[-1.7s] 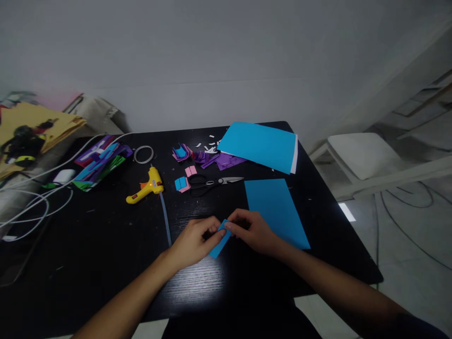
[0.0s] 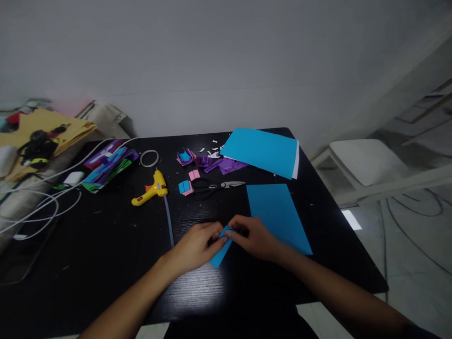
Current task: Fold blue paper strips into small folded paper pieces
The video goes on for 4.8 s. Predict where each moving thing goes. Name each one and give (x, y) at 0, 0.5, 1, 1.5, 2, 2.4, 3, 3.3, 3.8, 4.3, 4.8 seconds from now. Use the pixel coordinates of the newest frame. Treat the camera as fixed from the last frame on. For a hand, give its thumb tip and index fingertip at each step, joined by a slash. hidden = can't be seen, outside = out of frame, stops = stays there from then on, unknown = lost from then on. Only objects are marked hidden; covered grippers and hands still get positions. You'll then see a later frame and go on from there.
folded blue paper strip: (221, 247) (221, 242) (220, 241) (219, 240) (219, 239) (220, 238) (220, 239) (220, 239) (219, 235) stops
left hand: (226, 237)/(217, 246) (224, 233)/(218, 243) (223, 231)/(219, 240) (223, 230)/(221, 238) (222, 229)/(219, 238) (222, 229)/(219, 238) (223, 229)/(218, 239) (224, 231)/(215, 241) (225, 235)/(219, 243) stops

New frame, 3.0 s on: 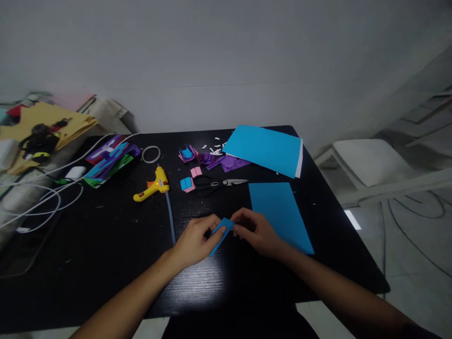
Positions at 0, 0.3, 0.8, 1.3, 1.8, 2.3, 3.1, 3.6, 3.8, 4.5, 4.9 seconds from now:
folded blue paper strip: (221, 236) (221, 237) (220, 232) (219, 232) (219, 233) (218, 247) stops
right hand: (228, 227)/(230, 225) (229, 227)/(230, 226) (229, 228)/(228, 227) (228, 226)/(229, 228) (228, 228)/(230, 231) (229, 232)/(231, 234) stops

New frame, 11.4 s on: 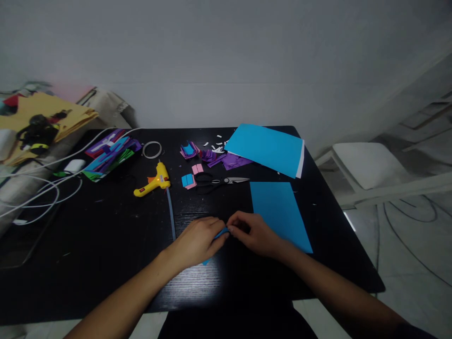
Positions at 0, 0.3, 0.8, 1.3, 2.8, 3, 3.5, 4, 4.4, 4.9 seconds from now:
folded blue paper strip: (215, 242) (216, 243) (215, 243) (216, 242) (218, 243) (216, 249) (226, 251) (227, 253) (228, 249) (227, 243)
left hand: (225, 235)/(223, 238) (225, 233)/(223, 237) (226, 234)/(225, 237) (226, 236)/(225, 238) (227, 229)/(222, 236) (226, 228)/(225, 233) (223, 228)/(224, 234) (218, 231)/(220, 236) (218, 226)/(218, 231) (219, 222)/(219, 228)

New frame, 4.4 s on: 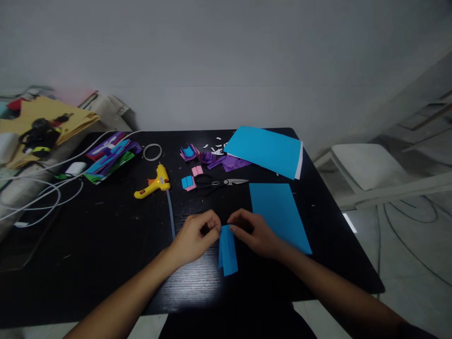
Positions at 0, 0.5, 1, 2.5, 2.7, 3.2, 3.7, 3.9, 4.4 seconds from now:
folded blue paper strip: (228, 250) (228, 245) (225, 246) (230, 253) (231, 254) (232, 254) (232, 254) (233, 255) (236, 254)

